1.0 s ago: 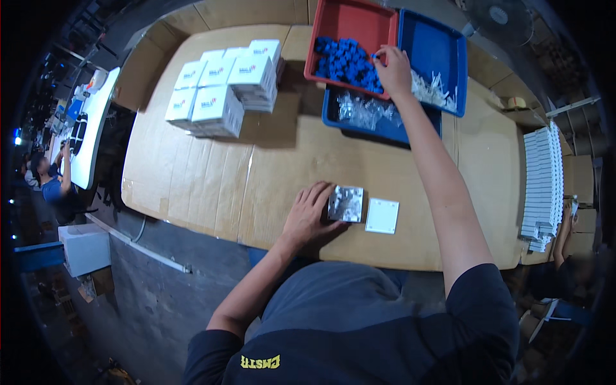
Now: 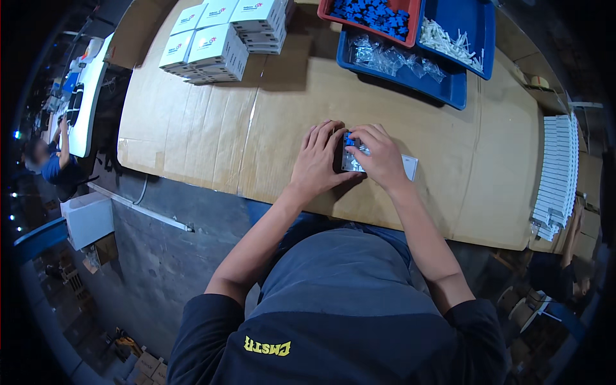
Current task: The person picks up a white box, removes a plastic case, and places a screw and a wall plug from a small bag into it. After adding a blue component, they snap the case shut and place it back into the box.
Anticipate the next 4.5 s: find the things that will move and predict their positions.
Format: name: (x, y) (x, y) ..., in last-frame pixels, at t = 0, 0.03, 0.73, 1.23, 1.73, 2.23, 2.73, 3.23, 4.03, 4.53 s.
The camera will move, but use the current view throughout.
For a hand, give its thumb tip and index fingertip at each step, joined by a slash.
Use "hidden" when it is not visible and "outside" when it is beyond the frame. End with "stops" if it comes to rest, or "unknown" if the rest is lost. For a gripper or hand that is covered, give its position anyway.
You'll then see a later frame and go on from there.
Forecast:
white plastic case base: (353, 157) (353, 157) (352, 156) (354, 153) (356, 138) (365, 145) (371, 150) (366, 145) (382, 151) (389, 153)
white plastic case lid: (409, 167) (409, 167) (409, 167) (409, 167) (410, 164) (439, 149) (456, 157) (476, 145) (461, 128) (437, 128)
small blue connector: (348, 140) (349, 140) (350, 139) (349, 137) (340, 122) (379, 128) (388, 145) (388, 159) (400, 168) (406, 168)
left hand: (359, 173)/(344, 129) (358, 173)/(344, 129) (357, 173)/(345, 129) (355, 171)/(344, 129) (357, 164)/(340, 118) (330, 130)/(377, 117) (347, 131)/(368, 113) (332, 113)/(388, 132) (351, 115)/(396, 132) (362, 121)/(400, 130)
right hand: (352, 149)/(355, 137) (352, 150)/(354, 137) (353, 148)/(355, 137) (355, 160)/(355, 138) (412, 189)/(413, 165) (446, 154)/(437, 143) (449, 190)/(436, 128) (469, 184)/(431, 127) (436, 118)/(404, 96) (407, 137)/(385, 114)

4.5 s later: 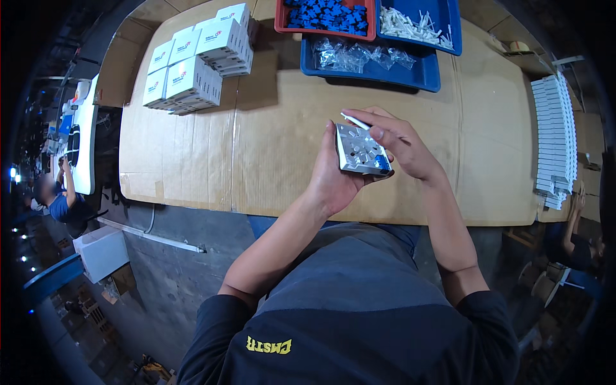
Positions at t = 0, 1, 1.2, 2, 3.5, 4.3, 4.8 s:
white plastic case base: (362, 150) (360, 155) (362, 158) (364, 165) (374, 117) (375, 150) (368, 152)
white plastic case lid: (356, 121) hidden hidden (343, 144) (374, 134) (377, 162) (369, 163)
left hand: (329, 125)/(371, 125) (332, 130)/(370, 134) (335, 134)/(372, 138) (337, 137)/(373, 140) (360, 152)/(351, 126) (366, 172)/(365, 143) (360, 171)/(357, 143)
right hand: (370, 132)/(348, 114) (356, 135)/(346, 139) (354, 135)/(347, 143) (351, 145)/(341, 144) (384, 142)/(391, 116) (385, 179)/(389, 145) (376, 171)/(380, 146)

